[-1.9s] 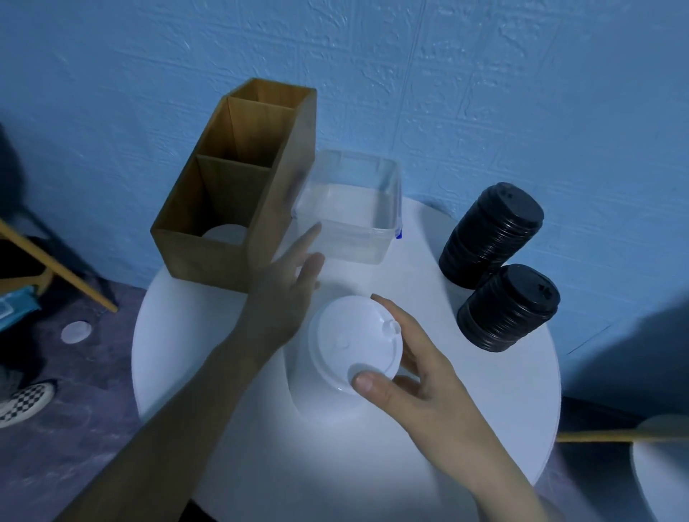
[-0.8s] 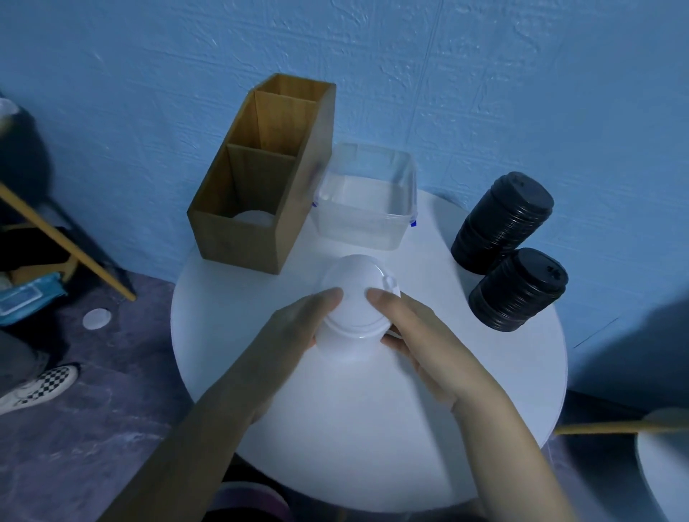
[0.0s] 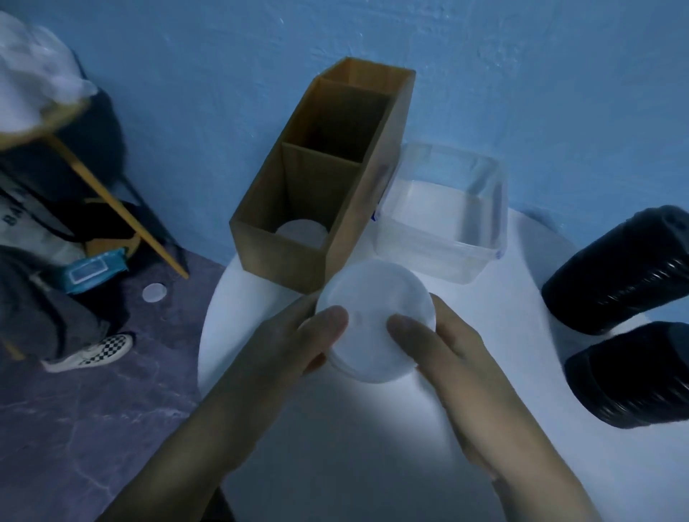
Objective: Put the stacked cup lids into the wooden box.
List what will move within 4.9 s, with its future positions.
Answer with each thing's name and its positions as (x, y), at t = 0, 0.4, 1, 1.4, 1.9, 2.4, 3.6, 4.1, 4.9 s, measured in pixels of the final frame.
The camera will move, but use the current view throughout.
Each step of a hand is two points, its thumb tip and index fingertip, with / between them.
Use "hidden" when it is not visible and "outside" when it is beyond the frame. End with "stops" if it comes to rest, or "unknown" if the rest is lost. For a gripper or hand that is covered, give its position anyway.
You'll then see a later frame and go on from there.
stack of white cup lids: hidden hidden (256, 59) (280, 120) (287, 132) (289, 134) (303, 176) (304, 169) (299, 173)

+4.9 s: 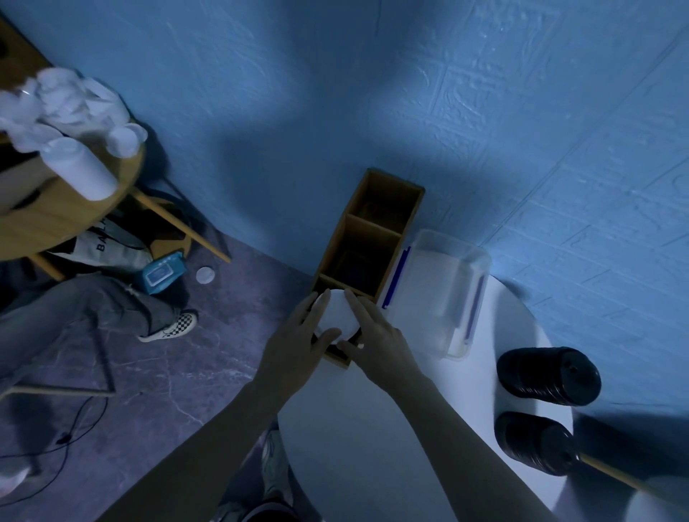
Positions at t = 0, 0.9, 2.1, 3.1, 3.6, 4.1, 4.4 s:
stack of black cup lids: (537, 443) (537, 443) (541, 446) (437, 305) (400, 238) (393, 187) (392, 186)
left hand: (339, 328)/(325, 290) (389, 365)/(382, 315) (542, 444)/(524, 416) (439, 299)/(428, 282) (398, 237)/(393, 221) (389, 187)/(381, 181) (388, 191)/(381, 185)
right hand: (336, 340)/(351, 289) (407, 373)/(427, 326) (549, 452)/(556, 439) (440, 311)/(434, 290) (400, 241)/(401, 232) (393, 195)/(400, 176) (390, 181)/(400, 171)

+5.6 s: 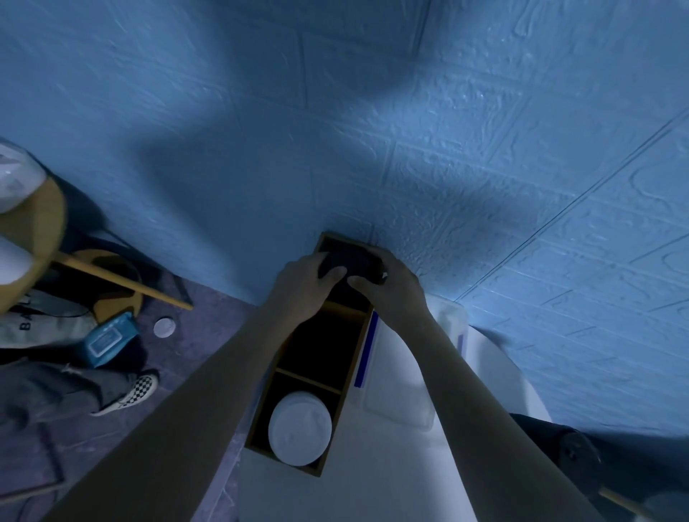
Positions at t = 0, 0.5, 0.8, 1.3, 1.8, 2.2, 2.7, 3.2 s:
left hand: (342, 263)/(337, 256) (336, 264)/(325, 272) (340, 282)/(331, 250) (334, 285)/(327, 271) (339, 292)/(331, 268) (344, 305)/(334, 270) (356, 327)/(344, 287) (438, 387)/(426, 334)
right hand: (356, 278)/(365, 255) (351, 290)/(366, 266) (355, 278)/(368, 249) (355, 287)/(362, 258) (358, 296)/(369, 260) (367, 309)/(370, 269) (375, 327)/(374, 286) (472, 380)/(489, 337)

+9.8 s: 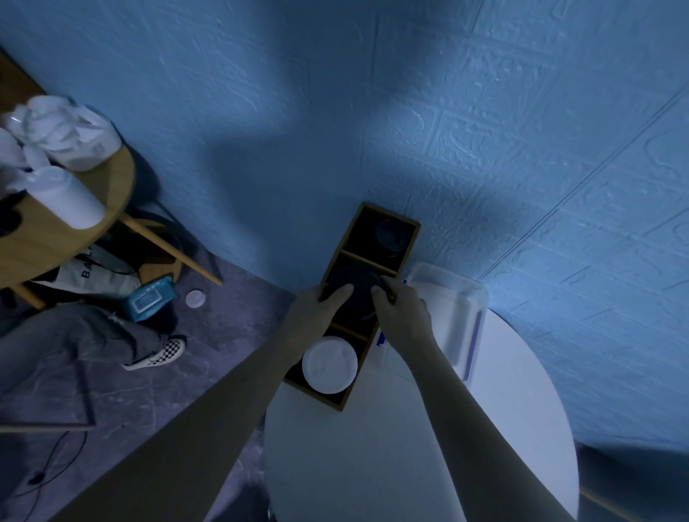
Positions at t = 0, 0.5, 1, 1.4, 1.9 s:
right hand: (378, 284)/(373, 277) (373, 288)/(377, 274) (376, 286)/(377, 264) (371, 287)/(373, 267) (379, 298)/(386, 268)

